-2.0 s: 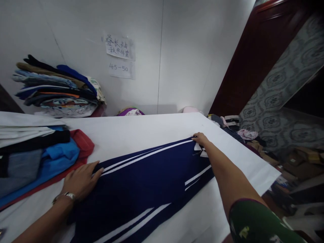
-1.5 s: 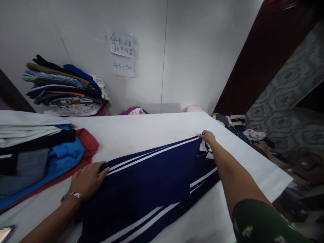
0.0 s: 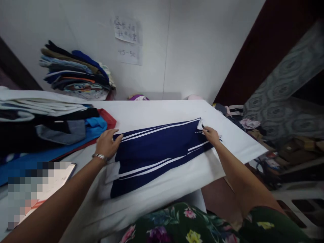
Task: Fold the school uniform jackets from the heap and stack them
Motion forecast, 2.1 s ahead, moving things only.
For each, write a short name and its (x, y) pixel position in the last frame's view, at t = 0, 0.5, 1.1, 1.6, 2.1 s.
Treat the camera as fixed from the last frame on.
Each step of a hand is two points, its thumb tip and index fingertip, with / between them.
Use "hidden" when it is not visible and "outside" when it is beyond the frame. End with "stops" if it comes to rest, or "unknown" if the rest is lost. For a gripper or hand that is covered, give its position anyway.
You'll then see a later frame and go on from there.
navy jacket with white stripes: (157, 152) (154, 148) (155, 148) (166, 149) (167, 149)
left hand: (123, 136)/(120, 132) (127, 190)/(134, 174) (115, 189)/(132, 178) (109, 198)/(130, 182) (98, 169)/(104, 164)
right hand: (204, 130)/(203, 128) (215, 135)/(219, 134) (217, 137)/(219, 135) (171, 149)/(168, 140) (153, 161)/(149, 149)

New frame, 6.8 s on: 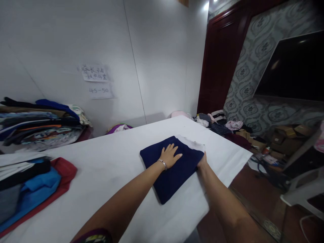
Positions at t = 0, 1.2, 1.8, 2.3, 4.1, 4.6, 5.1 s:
navy jacket with white stripes: (172, 165) (171, 164) (165, 168) (152, 177) hidden (172, 155) hidden
left hand: (182, 155)/(177, 148) (151, 164)/(151, 166) (150, 162)/(152, 160) (138, 173)/(141, 170) (189, 161)/(187, 163) (51, 202)/(51, 202) outside
right hand: (202, 141)/(190, 142) (213, 160)/(213, 158) (197, 166)/(186, 167) (180, 162)/(178, 161) unknown

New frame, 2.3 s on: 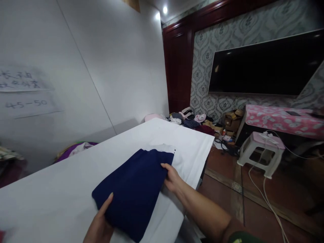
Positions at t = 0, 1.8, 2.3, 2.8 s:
navy jacket with white stripes: (134, 190) hidden (150, 160) hidden
left hand: (116, 193)/(119, 189) (169, 160)/(168, 163) outside unknown

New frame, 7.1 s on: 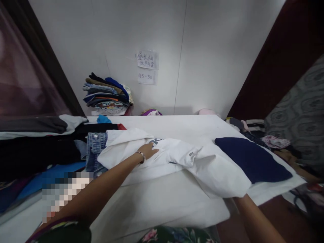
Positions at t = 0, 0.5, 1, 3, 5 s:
white jacket with denim trim: (170, 155) (175, 158) (161, 160) (164, 157) (165, 166)
left hand: (157, 150)/(155, 146) (148, 132)/(147, 133) (142, 158)/(137, 155) (153, 154)/(152, 152) (121, 166)/(118, 160)

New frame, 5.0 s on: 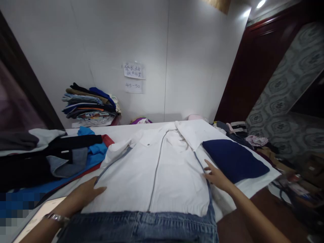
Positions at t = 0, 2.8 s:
white jacket with denim trim: (154, 175) (154, 165)
left hand: (104, 181)/(101, 175) (160, 142)/(159, 137)
right hand: (203, 172)/(204, 159) (171, 120)/(173, 116)

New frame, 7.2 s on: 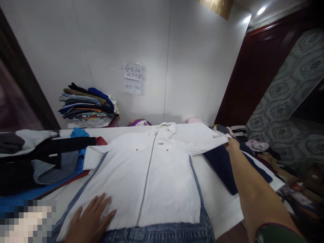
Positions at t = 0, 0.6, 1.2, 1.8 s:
white jacket with denim trim: (146, 177) (140, 184) (146, 186) (123, 188)
left hand: (108, 215)/(113, 203) (147, 162)/(156, 160) (144, 119)/(149, 117) (104, 109)/(108, 109)

